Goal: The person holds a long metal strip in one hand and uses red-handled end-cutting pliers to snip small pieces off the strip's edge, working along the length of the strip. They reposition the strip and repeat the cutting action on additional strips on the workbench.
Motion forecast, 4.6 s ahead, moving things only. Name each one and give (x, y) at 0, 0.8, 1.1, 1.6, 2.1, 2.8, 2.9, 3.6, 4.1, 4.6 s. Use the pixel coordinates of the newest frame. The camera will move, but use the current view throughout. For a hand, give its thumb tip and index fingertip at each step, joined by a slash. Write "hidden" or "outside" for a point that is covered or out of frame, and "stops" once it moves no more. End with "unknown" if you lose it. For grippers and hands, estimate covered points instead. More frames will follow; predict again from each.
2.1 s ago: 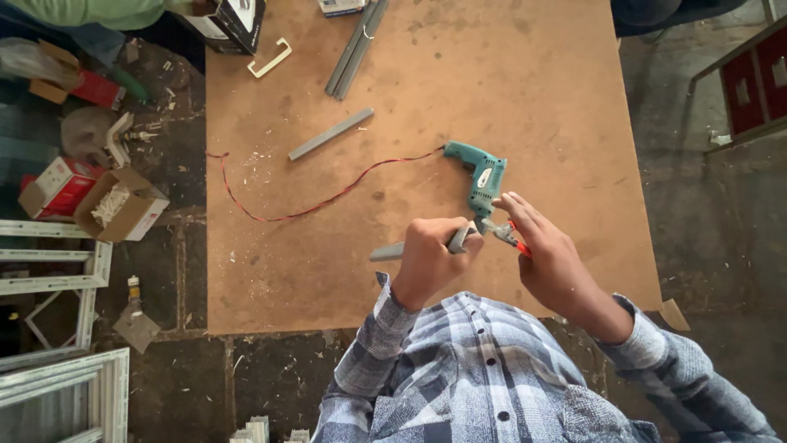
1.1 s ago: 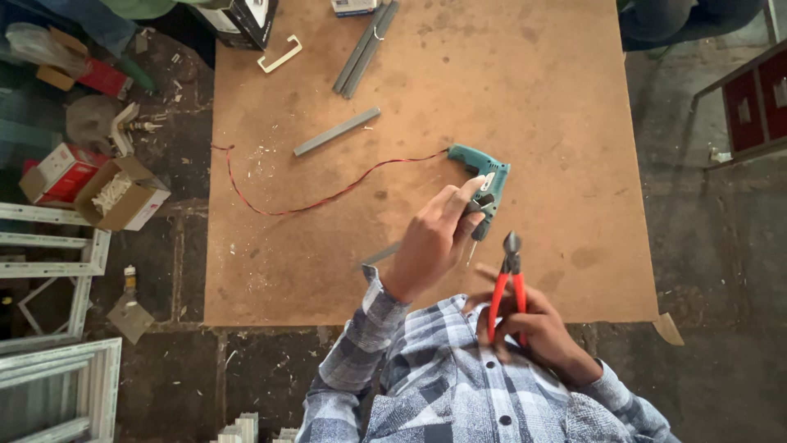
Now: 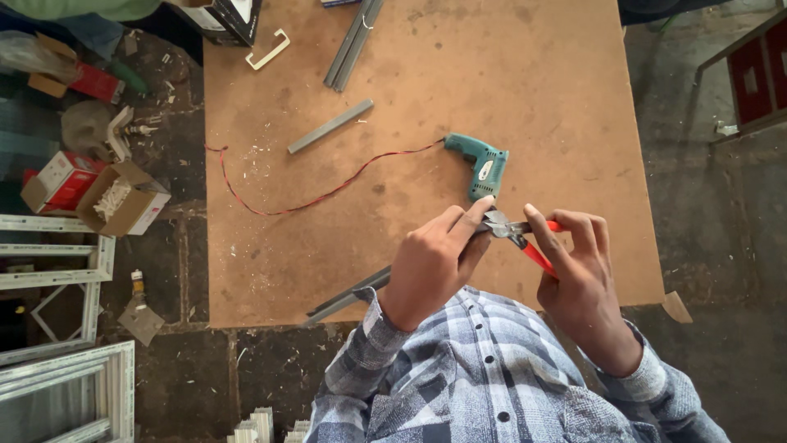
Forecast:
red-handled cutting pliers: (521, 235) (509, 241) (512, 229) (481, 218) (476, 229) (468, 235) (469, 244) (478, 244) (496, 215) (469, 263)
long grey metal strip: (393, 272) (383, 283) (384, 282) (378, 277) (359, 279) (369, 265) (360, 260) (356, 246) (382, 238) (346, 271)
left hand: (487, 237)/(490, 194) (479, 240)/(477, 203) (481, 229)/(467, 206) (446, 214)/(440, 217) (446, 227)/(434, 230) (438, 218)/(425, 234) (432, 218)/(421, 237) (437, 225)/(437, 223) (468, 216)/(456, 216) (430, 247)/(423, 252)
right hand: (556, 267)/(529, 208) (538, 264)/(519, 210) (521, 230)/(523, 214) (474, 212)/(479, 208) (461, 238)/(477, 248) (475, 242)/(475, 229) (478, 258)/(473, 242) (492, 282)/(495, 264) (520, 224)/(499, 195) (496, 287)/(456, 245)

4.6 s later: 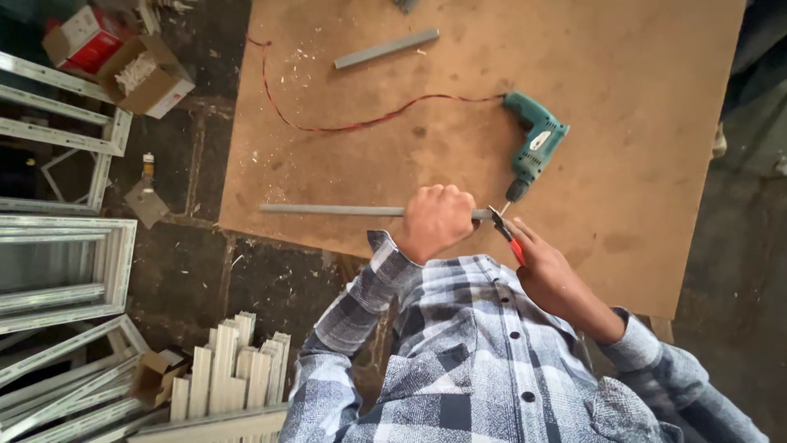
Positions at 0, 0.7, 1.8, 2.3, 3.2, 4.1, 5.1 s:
red-handled cutting pliers: (509, 237) (511, 273) (544, 265) (543, 254) (547, 257) (574, 253) (552, 245)
long grey metal strip: (376, 212) (378, 225) (408, 172) (407, 173) (417, 177) (421, 220) (453, 196)
left hand: (470, 210)/(462, 213) (465, 248)/(453, 246) (506, 180)/(483, 199) (506, 183)/(485, 202) (516, 202)/(499, 206) (520, 251)/(504, 254) (512, 192)/(478, 206)
right hand: (529, 269)/(501, 215) (522, 297)/(487, 265) (556, 299)/(518, 244) (566, 290)/(539, 256) (560, 280)/(557, 273) (628, 256)/(631, 255) (553, 299)/(521, 242)

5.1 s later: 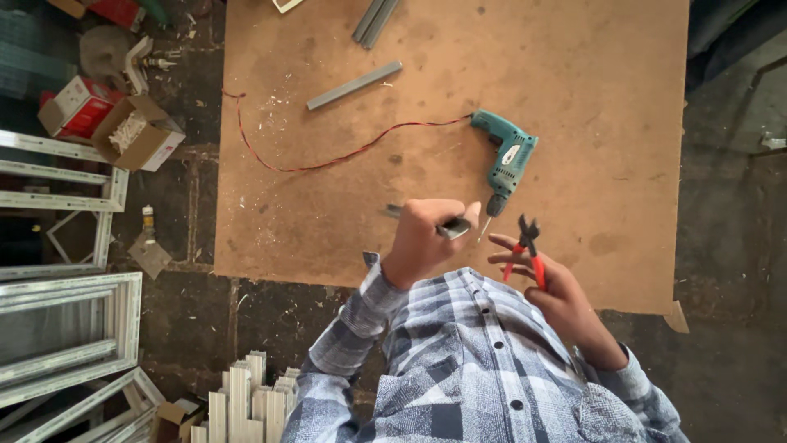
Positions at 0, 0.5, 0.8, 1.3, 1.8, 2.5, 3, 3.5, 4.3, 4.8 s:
red-handled cutting pliers: (528, 251) (520, 250) (518, 257) (513, 254) (515, 257) (512, 289) (514, 287) (517, 286) (492, 268) (493, 266)
long grey metal strip: (424, 219) (393, 231) (397, 233) (391, 247) (391, 251) (390, 273) (389, 277) (399, 265) (407, 237) (394, 244)
left hand: (478, 207)/(449, 225) (500, 224)/(473, 219) (500, 222)/(481, 219) (482, 217)/(474, 222) (481, 220)/(474, 227) (477, 253)/(471, 259) (481, 255)/(471, 261) (494, 253)/(479, 259) (466, 230)/(452, 240) (472, 250)/(462, 246)
right hand: (537, 303)/(499, 251) (524, 295)/(503, 247) (522, 293)/(500, 251) (521, 288)/(505, 261) (512, 278)/(506, 262) (509, 326)/(488, 272) (521, 318)/(505, 289) (519, 317)/(496, 281) (509, 315)/(476, 257) (511, 311)/(475, 250)

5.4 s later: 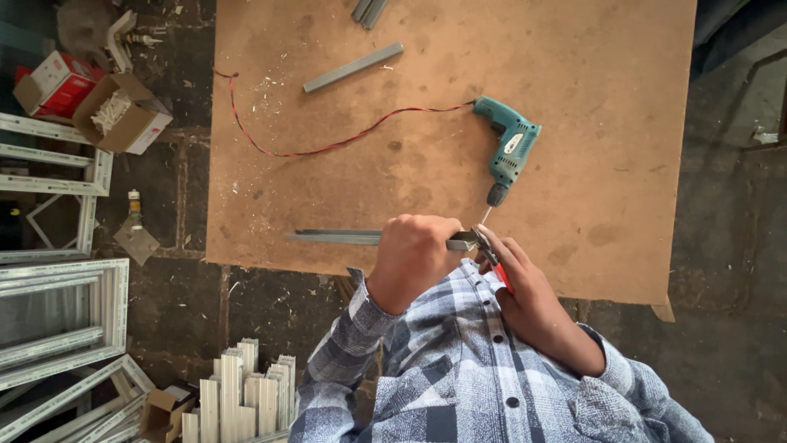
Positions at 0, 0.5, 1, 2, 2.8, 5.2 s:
red-handled cutting pliers: (493, 260) (492, 260) (505, 258) (511, 257) (555, 251) hidden
long grey metal strip: (376, 237) (376, 240) (380, 239) (359, 197) (358, 195) (348, 198)
long grey metal strip: (375, 14) (375, 14) (375, 14) (375, 14) (375, 14) (441, 174)
left hand: (465, 241)/(456, 240) (463, 243)/(453, 242) (462, 236)/(456, 238) (316, 196)/(306, 192) (422, 179)/(416, 154) (484, 187)/(491, 173)
right hand: (506, 291)/(481, 227) (505, 292)/(480, 225) (511, 283)/(491, 231) (507, 289)/(493, 232) (532, 259)/(531, 201) (470, 173)/(453, 161)

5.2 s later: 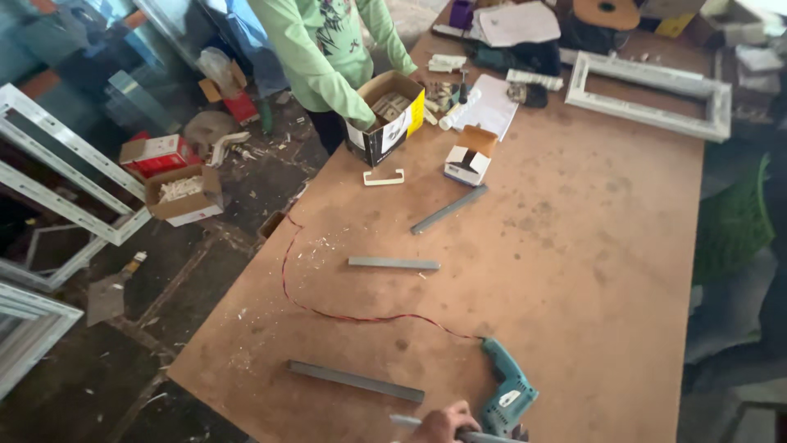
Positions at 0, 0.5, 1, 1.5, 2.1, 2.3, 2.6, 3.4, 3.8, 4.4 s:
long grey metal strip: (457, 433) (413, 372) (401, 387) (377, 425) (380, 426) (379, 427) (375, 430) (364, 427) (362, 427) (371, 429)
left hand: (474, 427)/(485, 417) (442, 363)/(440, 362) (430, 380)/(438, 383) (416, 401)/(392, 422) (437, 424)/(409, 430) (438, 429)/(416, 433) (437, 430)/(420, 434) (430, 425)/(419, 426) (424, 430)/(413, 429) (433, 441)/(425, 440)
right hand: (472, 422)/(456, 395) outside/(441, 417) outside outside outside outside outside outside outside outside

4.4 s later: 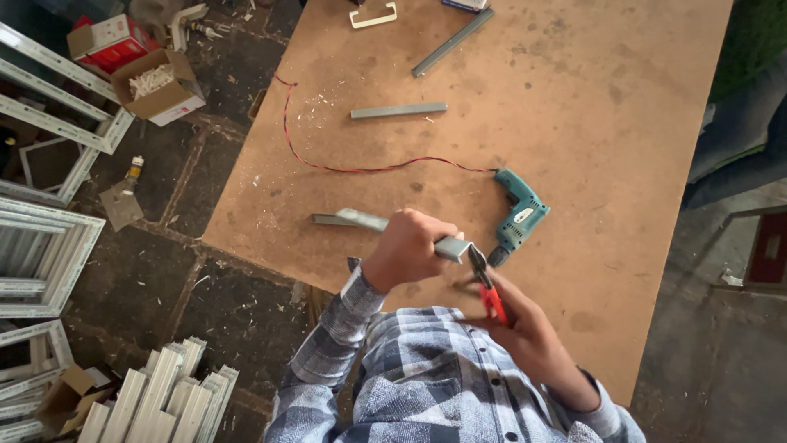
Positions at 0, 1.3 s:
red-handled cutting pliers: (486, 284) (527, 256)
long grey metal strip: (401, 231) (417, 260)
left hand: (459, 245)/(451, 245) (480, 239)/(466, 252)
right hand: (488, 335)/(467, 274) (538, 278)/(544, 232)

